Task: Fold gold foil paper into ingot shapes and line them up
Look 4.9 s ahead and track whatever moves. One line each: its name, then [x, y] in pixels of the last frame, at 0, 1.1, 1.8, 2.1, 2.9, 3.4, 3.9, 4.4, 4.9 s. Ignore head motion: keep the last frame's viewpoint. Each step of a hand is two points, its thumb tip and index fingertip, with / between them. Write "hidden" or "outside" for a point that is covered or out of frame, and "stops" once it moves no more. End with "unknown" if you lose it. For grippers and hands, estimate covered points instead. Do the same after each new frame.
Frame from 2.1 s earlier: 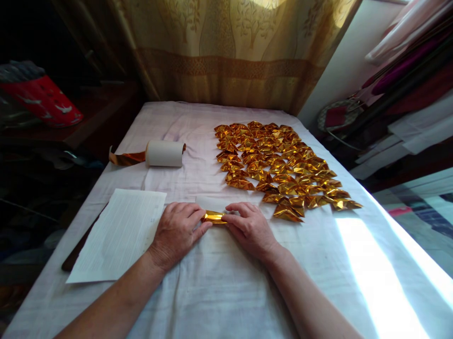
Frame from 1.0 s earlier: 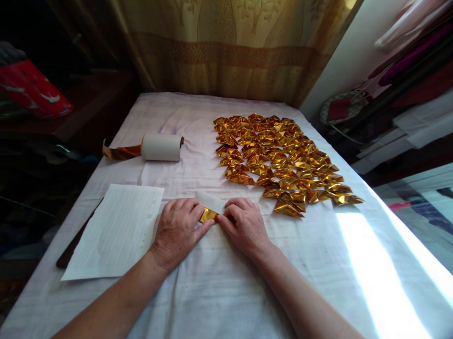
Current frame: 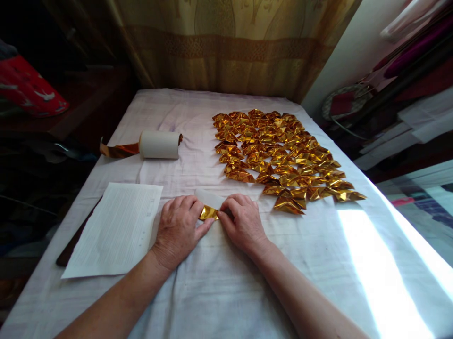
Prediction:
left hand: [209, 217]/[201, 212] [199, 218]/[204, 210] [207, 222]/[205, 217] [204, 218]/[205, 218] [199, 209]/[200, 203] [200, 210]/[203, 205] [200, 211]/[205, 205] [199, 211]/[205, 205] [188, 231]/[195, 218]
right hand: [219, 212]/[222, 212] [218, 221]/[216, 212] [219, 219]/[219, 214] [219, 219]/[220, 217] [221, 208]/[223, 209] [223, 204]/[224, 207] [207, 223]/[207, 199] [225, 227]/[223, 203] [223, 227]/[222, 203]

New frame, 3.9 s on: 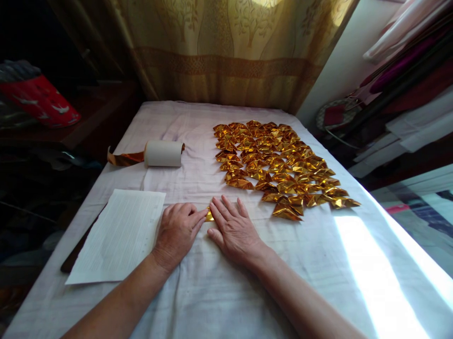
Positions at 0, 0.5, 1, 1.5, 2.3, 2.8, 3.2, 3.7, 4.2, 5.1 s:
gold foil paper ingot: [210, 216] [216, 214] [212, 216] [217, 214] [217, 216] [222, 218] [226, 221] [219, 217] stops
left hand: [202, 217]/[207, 212] [201, 217]/[206, 212] [190, 237]/[197, 224] [216, 251]/[220, 221] [208, 220]/[207, 214] [208, 222]/[212, 217] [220, 231]/[226, 225] [211, 228]/[217, 227] [211, 227]/[212, 229] [217, 234]/[212, 232]
right hand: [208, 229]/[208, 205] [226, 233]/[224, 210] [224, 233]/[223, 210] unknown

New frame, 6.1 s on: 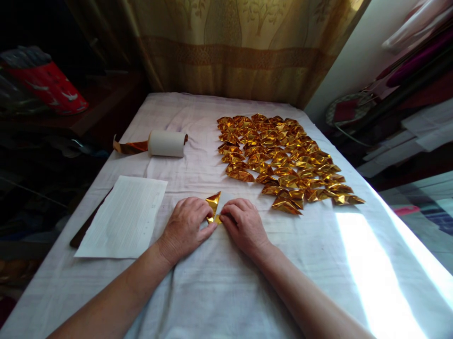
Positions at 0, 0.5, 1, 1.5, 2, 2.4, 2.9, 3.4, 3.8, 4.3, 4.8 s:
left hand: [214, 221]/[210, 221] [214, 222]/[210, 220] [212, 222]/[210, 219] [198, 207]/[200, 209] [204, 212]/[200, 209] [205, 215]/[206, 217] [211, 228]/[214, 220] [212, 235]/[221, 218] [211, 236]/[218, 219] [210, 236]/[218, 219] [212, 239]/[217, 223]
right hand: [222, 214]/[222, 216] [218, 219]/[222, 216] [232, 210]/[228, 201] [242, 216]/[229, 203] [226, 217]/[221, 218] [225, 218]/[220, 215] [225, 211]/[223, 213] [224, 212]/[224, 213] [226, 211]/[226, 213] [225, 212]/[226, 212] [234, 208]/[227, 200]

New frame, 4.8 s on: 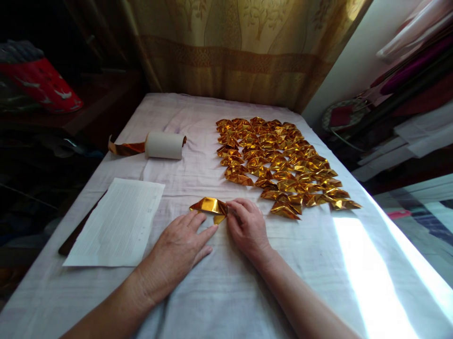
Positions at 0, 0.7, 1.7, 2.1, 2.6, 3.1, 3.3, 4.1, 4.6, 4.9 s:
left hand: [210, 245]/[216, 229] [193, 221]/[198, 218] [199, 217]/[199, 213] [197, 213]/[198, 207] [198, 213]/[197, 213] [197, 208]/[195, 208] [195, 207]/[197, 204] [195, 209]/[203, 203] [195, 209]/[202, 202] [189, 215]/[198, 209]
right hand: [233, 213]/[226, 204] [220, 221]/[215, 215] [219, 227]/[214, 216] [219, 222]/[214, 215] [222, 213]/[221, 218] [221, 206]/[223, 213] [219, 205]/[224, 209] [200, 226]/[203, 201] [215, 226]/[216, 202] [214, 225]/[216, 203]

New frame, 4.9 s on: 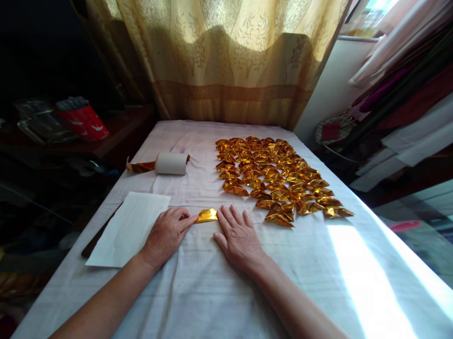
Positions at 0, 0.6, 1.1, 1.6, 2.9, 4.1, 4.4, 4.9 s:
gold foil paper ingot: [207, 216] [208, 215] [213, 214] [212, 208] [209, 203] [207, 208] stops
left hand: [191, 223]/[199, 217] [193, 226]/[192, 220] [203, 218]/[203, 215] [202, 210]/[204, 211] [196, 206]/[198, 205] stops
right hand: [214, 233]/[216, 213] [214, 232]/[218, 212] [221, 228]/[220, 211] [224, 210]/[218, 209] [223, 208]/[217, 204] [220, 210]/[214, 209] stops

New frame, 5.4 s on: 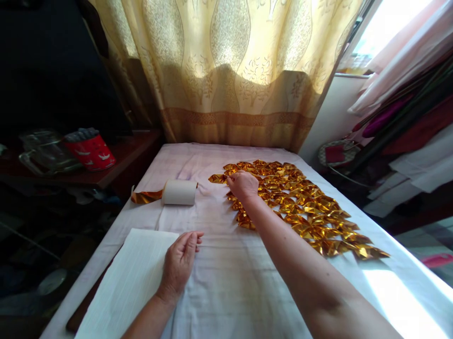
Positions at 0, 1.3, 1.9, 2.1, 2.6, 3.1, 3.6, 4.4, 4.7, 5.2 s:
gold foil sheet with white back: hidden [180, 192] [208, 237] [217, 244] [210, 247] [216, 277] [217, 265] [219, 268] [220, 265] [223, 263]
left hand: [197, 234]/[203, 235] [196, 234]/[204, 239] [195, 235]/[184, 219] [203, 242]/[195, 220] [204, 243]/[197, 228] [203, 275]/[187, 299] [208, 258]/[207, 260] [212, 257]/[212, 250] [214, 255]/[214, 246] [212, 249]/[206, 256]
right hand: [230, 177]/[230, 181] [189, 196]/[189, 187] [224, 248]/[221, 231] [234, 257]/[232, 235] [235, 261]/[224, 249] [244, 295]/[237, 301] [232, 260]/[234, 259] [236, 253]/[233, 255] [233, 252]/[232, 258] [239, 250]/[235, 256]

